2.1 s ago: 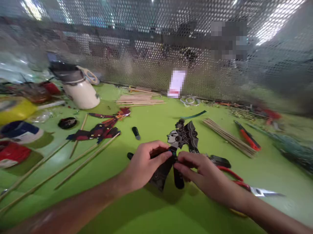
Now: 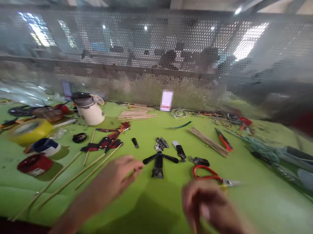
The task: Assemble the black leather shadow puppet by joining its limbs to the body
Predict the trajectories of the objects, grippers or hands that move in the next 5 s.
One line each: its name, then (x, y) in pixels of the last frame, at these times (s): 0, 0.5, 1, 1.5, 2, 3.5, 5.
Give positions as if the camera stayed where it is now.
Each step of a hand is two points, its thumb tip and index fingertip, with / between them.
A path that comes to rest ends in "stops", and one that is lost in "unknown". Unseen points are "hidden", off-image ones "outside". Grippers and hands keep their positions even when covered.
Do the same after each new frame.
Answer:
wide black puppet sleeve piece: (133, 163) (133, 163) (133, 163) (135, 172) (129, 205) stops
narrow studded black puppet limb: (135, 142) (135, 142) (135, 142) (135, 142) (135, 142) (143, 151) (139, 173)
black puppet leg with pale tab: (179, 150) (179, 150) (179, 150) (179, 150) (179, 150) (184, 150) (183, 157)

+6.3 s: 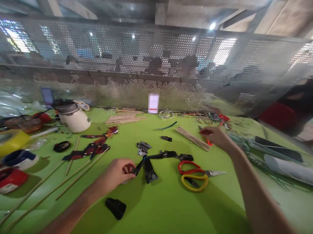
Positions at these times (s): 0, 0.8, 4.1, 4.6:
bundle of bamboo sticks: (193, 138) hidden (153, 148) (176, 137)
left hand: (136, 175)/(135, 170) (146, 160)/(147, 158) unknown

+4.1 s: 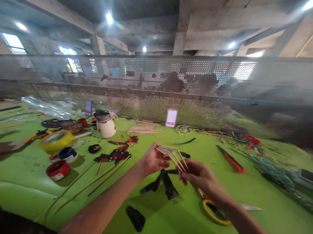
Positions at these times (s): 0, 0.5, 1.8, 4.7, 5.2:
bundle of bamboo sticks: (179, 162) (198, 155) (162, 162) (213, 159) (214, 161)
right hand: (179, 176)/(177, 172) (202, 158)/(201, 158) (165, 180)/(167, 176) (231, 169)/(225, 162) unknown

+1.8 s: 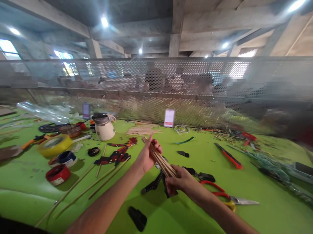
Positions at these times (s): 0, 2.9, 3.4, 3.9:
red and yellow scissors: (225, 198) (225, 198) (225, 198) (219, 202)
bundle of bamboo sticks: (161, 162) (211, 157) stops
right hand: (165, 179)/(167, 175) (228, 165)/(222, 158) unknown

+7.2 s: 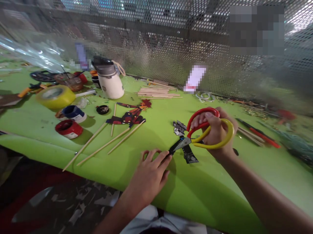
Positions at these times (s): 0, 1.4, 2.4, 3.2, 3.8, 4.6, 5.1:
left hand: (166, 169)/(173, 158) (170, 159)/(175, 159) (171, 159)/(176, 158) (169, 162)/(175, 155) stops
right hand: (204, 113)/(207, 122) (207, 116)/(207, 125) (210, 113)/(209, 121) (210, 115)/(210, 122) (210, 115)/(211, 123) (208, 120)/(208, 128) (210, 118)/(209, 127)

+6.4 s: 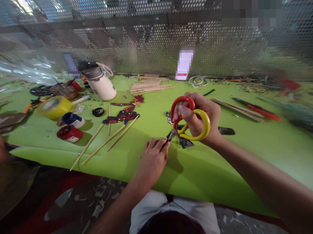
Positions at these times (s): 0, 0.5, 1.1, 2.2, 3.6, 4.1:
red and yellow scissors: (187, 122) (175, 135) (167, 133) (174, 125) (258, 100) (204, 138)
wide black puppet sleeve piece: (163, 146) hidden hidden (159, 152) (164, 144) (159, 144)
left hand: (167, 150)/(171, 144) (166, 151)/(169, 150) (168, 151)/(170, 146) (162, 150)/(167, 146) (166, 150)/(172, 143) (161, 143)/(166, 132)
right hand: (178, 107)/(183, 114) (161, 132)/(171, 136) (152, 133)/(167, 140) (160, 120)/(171, 129) (249, 57)/(222, 108) (182, 126)/(186, 136)

